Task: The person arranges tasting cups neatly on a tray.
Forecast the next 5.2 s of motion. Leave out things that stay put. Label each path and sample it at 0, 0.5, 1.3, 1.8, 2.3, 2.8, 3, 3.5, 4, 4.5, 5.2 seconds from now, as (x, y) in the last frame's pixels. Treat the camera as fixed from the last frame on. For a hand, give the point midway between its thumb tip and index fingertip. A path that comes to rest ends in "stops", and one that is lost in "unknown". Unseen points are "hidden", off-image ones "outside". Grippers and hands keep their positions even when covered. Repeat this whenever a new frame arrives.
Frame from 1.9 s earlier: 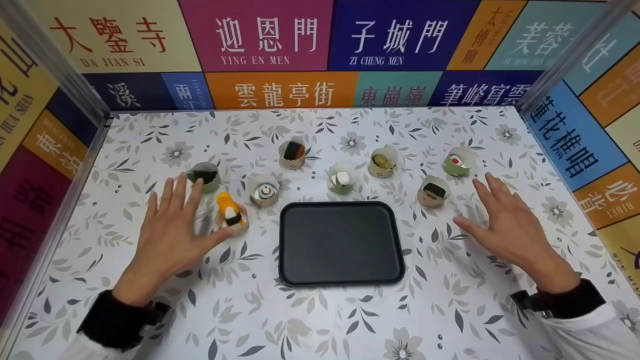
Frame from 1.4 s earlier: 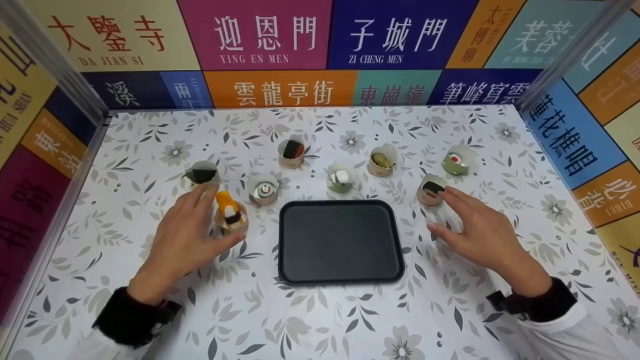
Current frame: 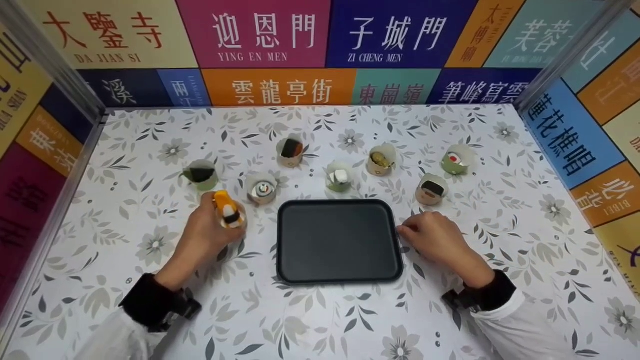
paper cup with orange and white nigiri sushi: (230, 214) (233, 213) (243, 209) (262, 207) (285, 208) (294, 207) stops
left hand: (239, 209) (242, 212) (254, 209) (274, 207) (292, 207) (301, 204) (302, 204) (302, 207) (301, 208) (291, 206) (237, 185)

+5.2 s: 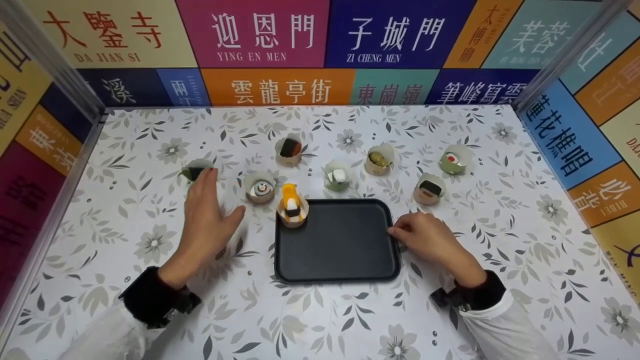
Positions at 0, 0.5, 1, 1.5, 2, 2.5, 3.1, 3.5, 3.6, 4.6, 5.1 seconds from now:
green paper cup with seaweed-wrapped triangle sushi: (197, 171) (197, 171) (197, 171) (201, 171) (203, 172) (202, 166) (235, 165) (256, 166) (260, 166) (328, 193) (330, 201)
left hand: (235, 184) (209, 164) (207, 163) (210, 166) (212, 172) (211, 166) (246, 163) (266, 164) (271, 163) (335, 191) (336, 200)

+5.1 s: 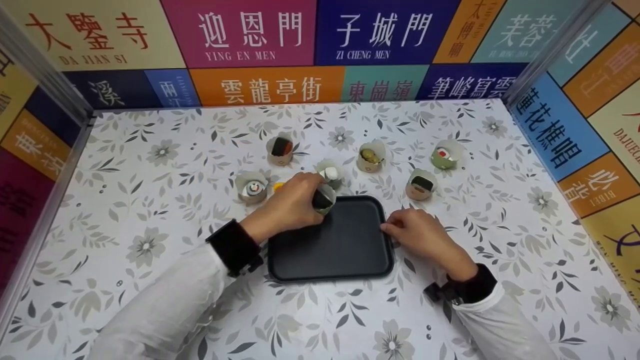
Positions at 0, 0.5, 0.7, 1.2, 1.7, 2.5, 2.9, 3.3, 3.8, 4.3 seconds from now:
left hand: (328, 198) (326, 204) (325, 205) (324, 205) (316, 180) (241, 183) (246, 178) (253, 176) (259, 177) (263, 180)

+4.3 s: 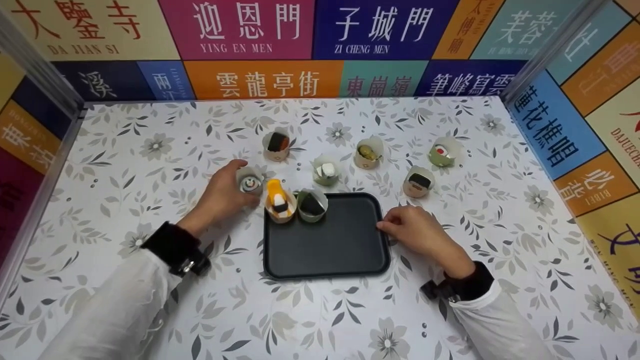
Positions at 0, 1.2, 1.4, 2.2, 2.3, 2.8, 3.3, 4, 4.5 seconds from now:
paper cup with round white sushi roll: (250, 182) (254, 165) (262, 163) (310, 165) (318, 169) (346, 183) (347, 191) (346, 199) (343, 201)
left hand: (259, 176) (264, 162) (274, 162) (321, 161) (328, 165) (355, 179) (355, 190) (352, 195) (346, 199)

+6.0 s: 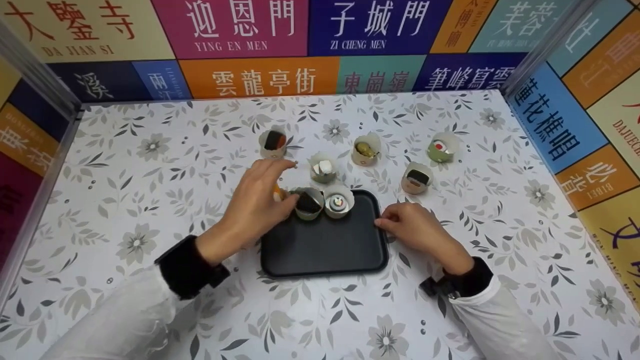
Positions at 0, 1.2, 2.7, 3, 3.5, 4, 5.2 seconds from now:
paper cup with seaweed and red roe sushi: (273, 143) (273, 143) (276, 142) (273, 139) (266, 124) (279, 128) (374, 175)
left hand: (301, 175) (278, 136) (286, 144) (283, 142) (277, 126) (293, 131) (379, 173)

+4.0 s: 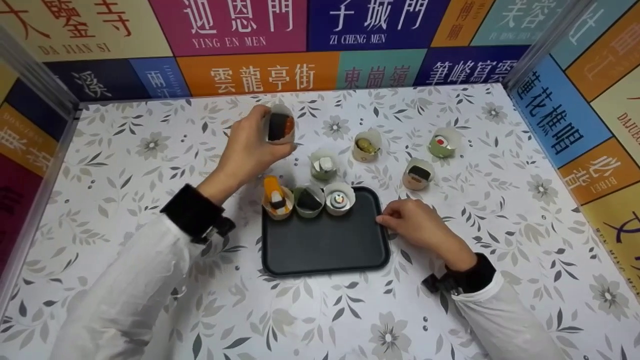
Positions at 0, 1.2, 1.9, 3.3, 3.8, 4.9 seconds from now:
paper cup with seaweed and red roe sushi: (279, 125) (375, 171) (378, 190) (370, 193) stops
left hand: (293, 128) (380, 170) (383, 189) (381, 174) (332, 166) (259, 223)

